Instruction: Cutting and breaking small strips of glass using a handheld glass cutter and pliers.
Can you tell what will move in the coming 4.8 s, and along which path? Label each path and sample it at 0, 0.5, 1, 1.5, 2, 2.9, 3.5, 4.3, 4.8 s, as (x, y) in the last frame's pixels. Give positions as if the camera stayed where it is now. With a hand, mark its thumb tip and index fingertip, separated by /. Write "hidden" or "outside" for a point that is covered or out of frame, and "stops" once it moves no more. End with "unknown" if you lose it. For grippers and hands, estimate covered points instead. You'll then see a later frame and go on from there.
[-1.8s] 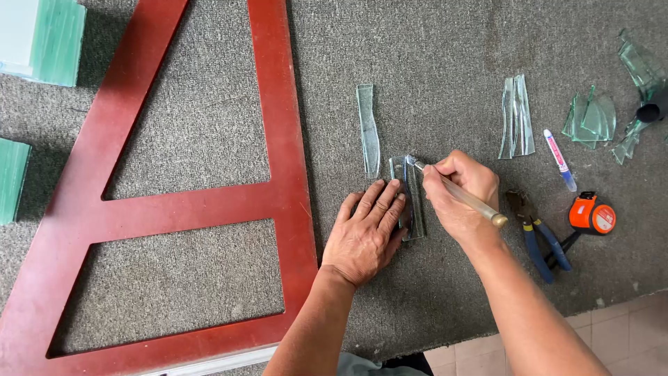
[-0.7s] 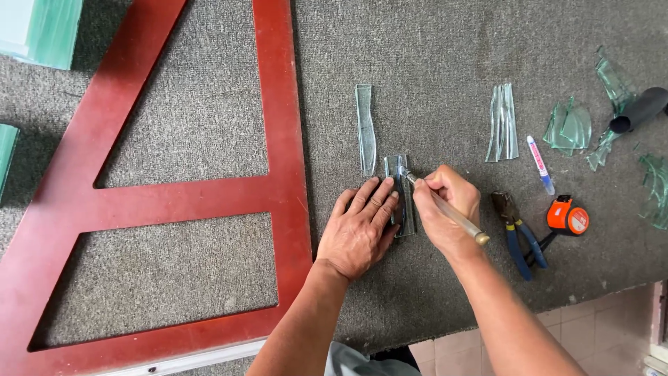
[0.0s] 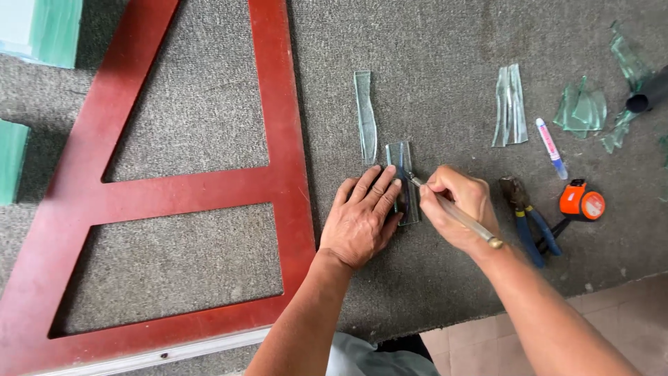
pen-style glass cutter with brass end: (454, 211) (461, 226) (454, 246) (442, 270) (494, 279) (538, 257) (506, 257) (493, 259) (513, 273)
clear glass strip: (403, 184) (403, 184) (403, 184) (403, 184) (407, 187) (473, 239) (480, 241) (461, 242) (472, 251)
left hand: (398, 216)/(399, 179) (400, 214)/(399, 180) (399, 212)/(398, 179) (398, 214)/(397, 180) (395, 202)/(378, 199) (459, 251)/(457, 259) (472, 263)/(463, 269) (455, 265)/(443, 269) (466, 272)/(455, 277)
right hand: (426, 189)/(437, 199) (432, 201)/(438, 215) (431, 214)/(435, 228) (425, 238)/(427, 253) (479, 262)/(470, 267) (543, 250)/(526, 254) (522, 244)/(502, 253) (510, 246)/(490, 256) (509, 256)/(506, 267)

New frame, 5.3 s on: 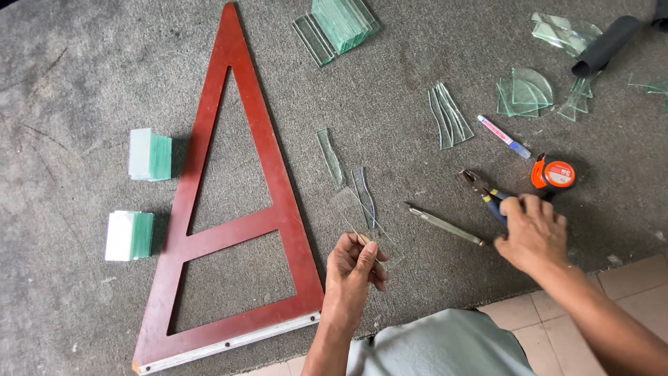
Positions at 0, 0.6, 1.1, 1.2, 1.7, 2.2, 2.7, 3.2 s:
blue-handled pliers: (497, 198) (482, 271) (455, 286) (451, 285) (455, 304) (480, 333) (495, 145) (509, 180)
clear glass strip: (367, 227) (370, 233) (369, 241) (370, 242) (376, 262) (359, 272) (328, 177) (324, 147)
narrow wavy glass offcut: hidden hidden hidden hidden hidden (404, 285) (459, 109) (459, 81)
left hand: (375, 244)/(371, 250) (377, 249)/(373, 258) (375, 260)/(371, 269) (377, 263)/(373, 270) (385, 274)/(377, 311) (362, 277)/(372, 305) (333, 205)/(335, 214) (330, 167)/(330, 176)
right hand: (502, 239)/(507, 211) (514, 292)/(506, 293) (490, 296)/(464, 302) (479, 292)/(461, 299) (492, 316)/(494, 314) (521, 345)/(512, 348) (524, 155)/(534, 160) (537, 204)/(525, 189)

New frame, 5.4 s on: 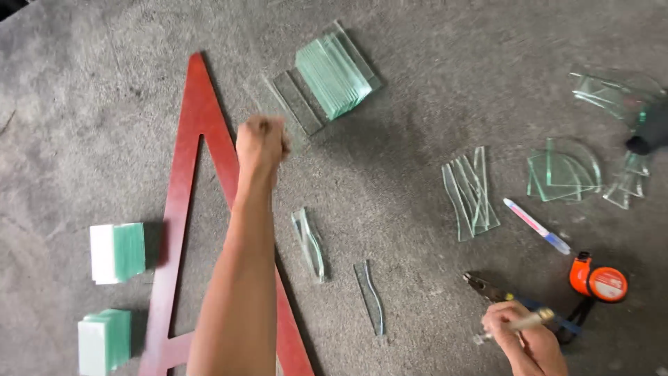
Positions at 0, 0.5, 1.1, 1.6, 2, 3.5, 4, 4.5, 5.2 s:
pen-style glass cutter with brass end: (514, 326) (496, 354) outside outside outside hidden outside outside (395, 361)
clear glass strip: (276, 110) (374, 285) (373, 295) (373, 295) (373, 295) (373, 295) (373, 295) (373, 295) (367, 317)
left hand: (283, 123)/(282, 127) (372, 277)/(366, 288) unknown
right hand: (495, 319)/(484, 324) (485, 355)/(484, 356) outside outside outside outside outside (410, 343)/(421, 361) (384, 340)/(388, 331)

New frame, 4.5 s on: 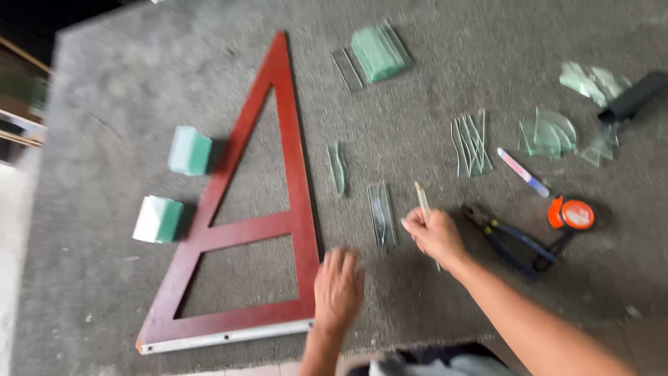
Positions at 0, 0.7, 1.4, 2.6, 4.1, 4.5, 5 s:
pen-style glass cutter with brass end: (429, 225) (410, 221) (413, 225) (410, 223) (411, 222) (412, 222) (401, 246)
left hand: (362, 269)/(359, 251) (372, 240)/(374, 206) stops
right hand: (408, 224)/(412, 233) (391, 225)/(394, 223) (393, 229)/(395, 226) (391, 227)/(393, 223) (392, 227)/(394, 225) (392, 227)/(394, 225) (386, 236)/(383, 236)

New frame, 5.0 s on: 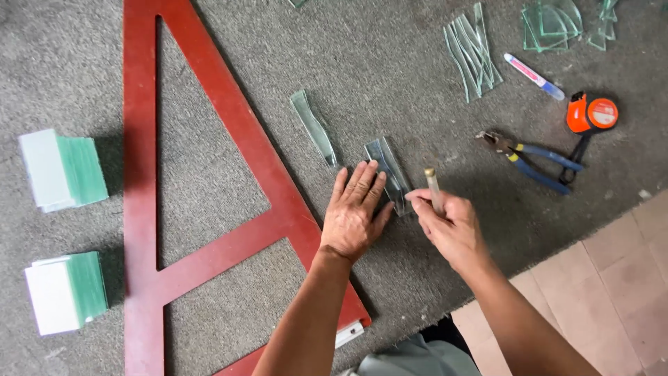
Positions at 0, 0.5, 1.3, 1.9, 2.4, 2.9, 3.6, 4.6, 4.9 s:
pen-style glass cutter with brass end: (438, 209) (467, 159) (442, 154) (421, 159) (420, 162) (419, 168) (419, 177) (429, 196) (430, 206)
right hand: (416, 202)/(408, 201) (443, 152)/(430, 148) (411, 148)/(407, 134) (392, 148)/(397, 150) (394, 150)/(396, 154) (395, 152)/(399, 162) (393, 161)/(399, 170) (401, 182)/(409, 191) (404, 188)/(411, 200)

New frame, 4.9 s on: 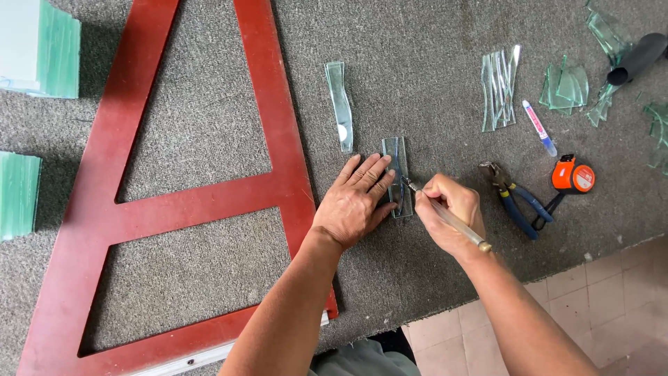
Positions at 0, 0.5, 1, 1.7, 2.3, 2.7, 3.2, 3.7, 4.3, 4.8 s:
pen-style glass cutter with brass end: (447, 215) (451, 243) (456, 270) (525, 218) (636, 254) (617, 258) (592, 260) (511, 239) (499, 234) (499, 234)
blue-handled pliers: (512, 196) (512, 196) (512, 196) (512, 196) (512, 196) (512, 196) (512, 196) (512, 196) (502, 202) (554, 304)
clear glass strip: (397, 176) (397, 176) (397, 176) (375, 176) (454, 191) (476, 207) (464, 210) (466, 220) (452, 228) (482, 251)
left hand: (395, 206)/(392, 170) (396, 207)/(393, 171) (395, 207)/(394, 173) (370, 190)/(354, 197) (441, 204)/(441, 212) (464, 217)/(459, 231) (454, 224)/(451, 239) (455, 236)/(448, 246) (450, 262)/(442, 262) (473, 281)/(459, 282)
right hand: (423, 193)/(429, 206) (423, 217)/(422, 227) (418, 246)/(418, 254) (456, 217)/(452, 197) (528, 234)/(510, 236) (535, 212)/(505, 222) (518, 212)/(492, 224) (457, 207)/(451, 225) (501, 224)/(498, 215) (547, 300)/(517, 302)

